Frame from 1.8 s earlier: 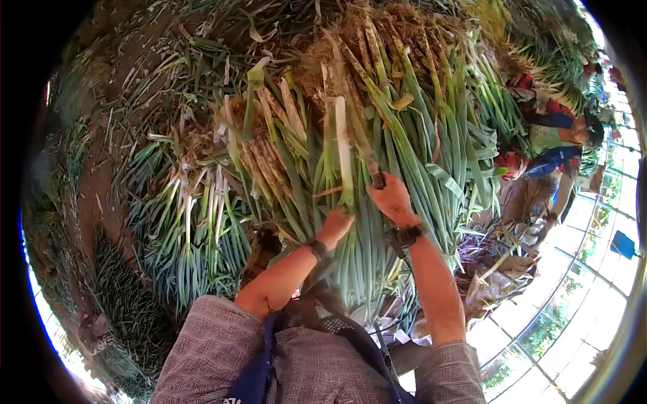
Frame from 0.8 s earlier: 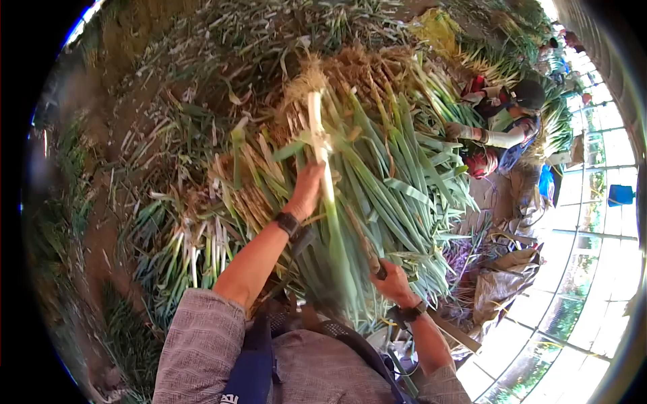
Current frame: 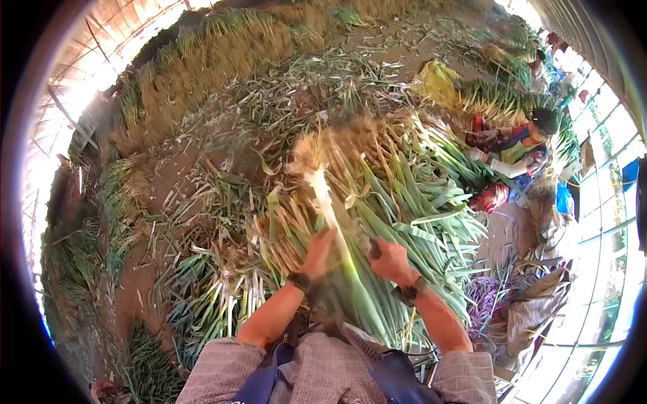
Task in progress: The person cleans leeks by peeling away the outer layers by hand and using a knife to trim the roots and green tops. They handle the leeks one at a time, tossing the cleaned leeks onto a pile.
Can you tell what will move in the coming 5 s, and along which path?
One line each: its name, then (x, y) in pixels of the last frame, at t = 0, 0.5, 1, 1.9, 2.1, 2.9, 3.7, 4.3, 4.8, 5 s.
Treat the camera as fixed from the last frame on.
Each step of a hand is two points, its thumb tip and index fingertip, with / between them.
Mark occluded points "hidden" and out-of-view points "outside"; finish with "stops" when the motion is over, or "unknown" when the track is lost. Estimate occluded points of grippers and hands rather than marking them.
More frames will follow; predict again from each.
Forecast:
knife-like peeling tool with dark handle: (368, 240) (363, 239) (356, 248) (335, 244) (332, 243) (349, 261) (356, 238) (348, 257) (358, 286) (367, 293)
thick leek with long white stalk: (341, 244) (332, 258) (326, 266) (314, 264) (313, 260) (266, 248) (175, 302) hidden hidden hidden
leek with loose outer leaf: hidden hidden hidden hidden hidden hidden hidden (327, 236) (332, 245) (341, 266)
left hand: (332, 226)/(337, 228) (319, 231)/(328, 232) (299, 223)/(326, 239) (284, 230)/(310, 244) (285, 232)/(312, 240) (233, 218)/(252, 220) (175, 278)/(169, 278) (314, 245)/(316, 246) (330, 236)/(329, 237) (341, 257)/(344, 264)
right hand: (371, 250)/(374, 243) (368, 251)/(372, 244) (360, 257)/(363, 248) (344, 254)/(349, 245) (340, 254)/(344, 245) (352, 272)/(356, 265) (360, 248)/(367, 246) (348, 267)/(355, 269) (357, 302)/(362, 301) (369, 310)/(375, 308)

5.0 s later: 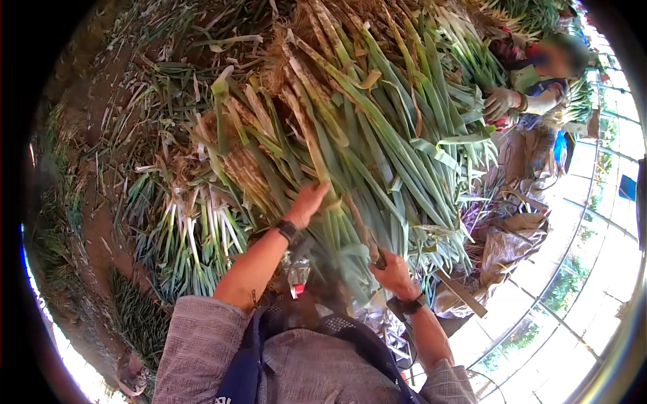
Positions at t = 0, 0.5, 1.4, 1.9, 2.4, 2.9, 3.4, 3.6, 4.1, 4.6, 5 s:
knife-like peeling tool with dark handle: (365, 234) (372, 268) (342, 219) (332, 202) (332, 214) (345, 234) (359, 251) (357, 246) (337, 217) (328, 204) (317, 208)
leek with loose outer leaf: (328, 192) (336, 225) (318, 206) (324, 211) (327, 225) (325, 222) (310, 206) (300, 208) (296, 213) (291, 217) (282, 216)
left hand: (329, 181)/(331, 186) (330, 221)/(342, 227) (309, 197)/(307, 195) (316, 202)/(312, 200) (320, 215)/(321, 218) (313, 203)/(324, 207) (300, 184)/(308, 183) (298, 177)/(296, 175) (253, 168)/(284, 174) (257, 171)/(284, 197) (243, 168)/(269, 193)
right hand: (369, 262)/(376, 256) (383, 288)/(386, 283) (350, 237)/(356, 229) (342, 216)/(347, 209) (347, 223)/(352, 218) (355, 244)/(358, 239) (367, 257)/(372, 249) (370, 263)/(374, 254) (351, 227)/(355, 217) (338, 215)/(344, 202) (328, 223)/(333, 212)

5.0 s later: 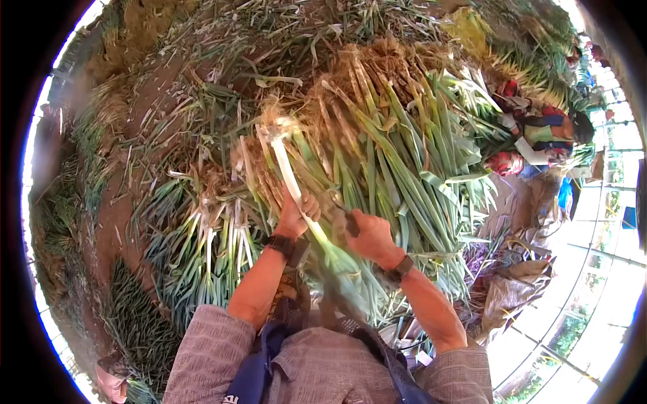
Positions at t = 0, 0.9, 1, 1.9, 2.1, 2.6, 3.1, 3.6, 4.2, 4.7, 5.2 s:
knife-like peeling tool with dark handle: (340, 213) (361, 227) (361, 228) (379, 251) (389, 247) (382, 281) (378, 270) (374, 248) (376, 250) (372, 224) (368, 230)
leek with loose outer leaf: (309, 220) (144, 204) (136, 229) hidden hidden hidden hidden hidden hidden hidden hidden
leek with mottled brown skin: hidden hidden hidden (341, 169) (353, 184) (359, 233) (359, 230) (361, 238) (363, 237) (361, 215) (364, 230)
slender leek with pale stalk: hidden hidden hidden (341, 208) (341, 208) (341, 208) (341, 208) (341, 208) (343, 211) (343, 212) (349, 229)
left hand: (285, 177)/(303, 199) (111, 163)/(131, 170) (118, 182)/(128, 191) (348, 169)/(338, 174) (359, 185)/(354, 187) (363, 240)/(363, 242) (363, 239)/(362, 241) (368, 253)/(364, 254) (353, 212)/(352, 210) (360, 212)/(359, 214) (350, 223)/(350, 220)
right hand: (347, 226)/(352, 218) (367, 242)/(371, 237) (368, 245)/(372, 240) (382, 271)/(386, 265) (389, 268)/(394, 262) (386, 293)/(392, 290) (381, 279)/(387, 277) (377, 257)/(382, 253) (378, 258)/(383, 256) (375, 236)/(380, 232) (374, 243)/(378, 241)

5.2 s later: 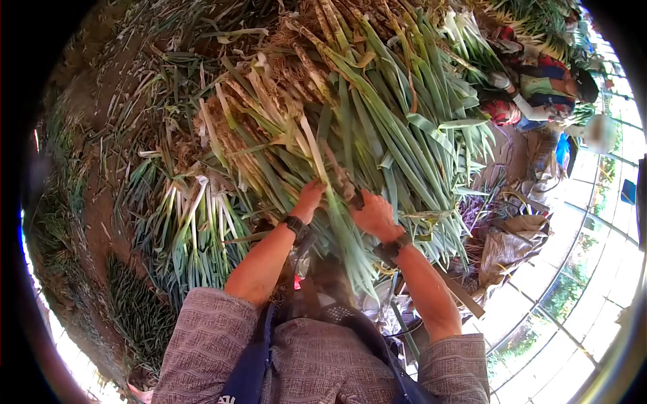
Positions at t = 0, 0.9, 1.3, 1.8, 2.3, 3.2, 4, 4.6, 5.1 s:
knife-like peeling tool with dark handle: (348, 189) (315, 152) (314, 153) (342, 212) (345, 215) (339, 203) (327, 152) (359, 224) (348, 208)
leek with mottled brown skin: (344, 187) (313, 168) (311, 172) (311, 171) (309, 172) (308, 163) (309, 166) (314, 168) (316, 162)
slender leek with pale stalk: (327, 187) (281, 200) (281, 196) (280, 173) (280, 168) (281, 162) (290, 171) (297, 174) (303, 163)
left hand: (327, 180)/(327, 176) (288, 178)/(292, 184) (290, 175)/(293, 179) (279, 146)/(280, 150) (283, 142)/(286, 145) (282, 131)/(293, 137) (288, 141)/(300, 144) (301, 147)/(305, 146) (301, 139)/(311, 140)
right hand: (356, 203)/(361, 200) (317, 165)/(326, 162) (320, 166)/(327, 161) (344, 220)/(349, 213) (347, 218)/(353, 215) (340, 206)/(349, 210) (329, 163)/(335, 155) (364, 235)/(370, 231) (353, 215)/(359, 213)

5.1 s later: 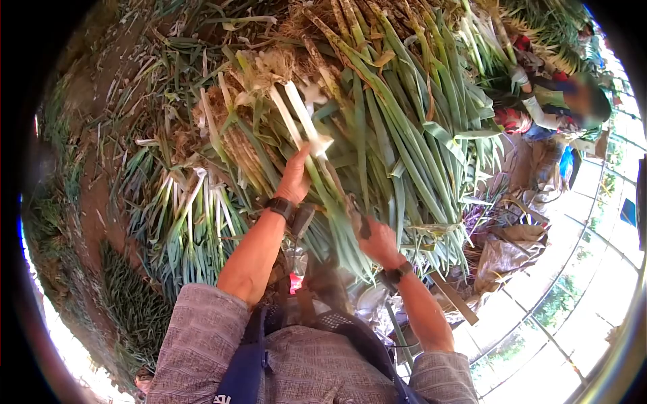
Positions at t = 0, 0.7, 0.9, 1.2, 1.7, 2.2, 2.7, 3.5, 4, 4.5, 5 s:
knife-like peeling tool with dark handle: (354, 215) (350, 213) (356, 206) (377, 201) (391, 221) (376, 250) (377, 249) (386, 249) (397, 243) (404, 203) (420, 171)
leek with mottled brown skin: (323, 167) (314, 176) (313, 182) (311, 199) (305, 222) (321, 213) (326, 180) (347, 205) (337, 224) (66, 220) (149, 259)
slender leek with pale stalk: (309, 168) (304, 176) (306, 185) (303, 201) (297, 226) (310, 217) (303, 187) (331, 211) (320, 232) (63, 229) (144, 263)
left hand: (309, 141)/(319, 142) (296, 134)/(309, 140) (290, 132)/(312, 139) (278, 117)/(320, 127) (246, 130)/(294, 109) (324, 117)/(316, 108) (306, 116)/(296, 92) (347, 124)/(329, 93) (338, 168)/(341, 166) unknown
right hand: (359, 223)/(364, 221) (358, 218)/(364, 211) (362, 219)/(370, 206) (380, 214)/(388, 207) (401, 238)/(405, 223) (380, 266)/(387, 254) (383, 269)/(388, 256) (390, 261)/(397, 256) (397, 259)/(405, 243) (411, 229)/(413, 223) (417, 193)/(425, 192)

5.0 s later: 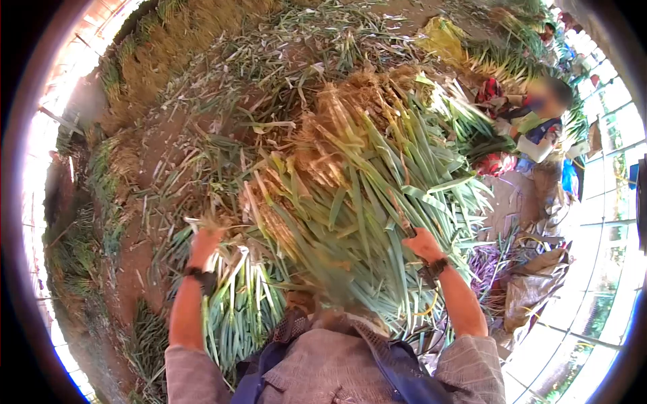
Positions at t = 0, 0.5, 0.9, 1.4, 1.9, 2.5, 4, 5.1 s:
knife-like peeling tool with dark handle: (404, 222) (393, 236) (406, 286) (399, 295) (387, 271) (401, 282) (395, 278) (385, 269)
leek with dirty stalk and bushy roots: hidden (363, 184) (378, 214) (366, 240) (358, 235) (364, 233) (362, 241) (360, 238)
left hand: (222, 228)/(214, 235) (378, 172)/(354, 170) (381, 221)/(386, 223) (372, 256)/(371, 250) (358, 228)/(351, 235) (360, 219)/(366, 217) (361, 239)/(366, 234) (364, 239)/(363, 237)
right hand: (404, 238)/(413, 237) (399, 254)/(403, 252) (403, 297)/(406, 291) (401, 306)/(408, 305) (393, 280)/(396, 277) (401, 290)/(407, 289) (398, 288)/(401, 284) (392, 276)/(398, 270)

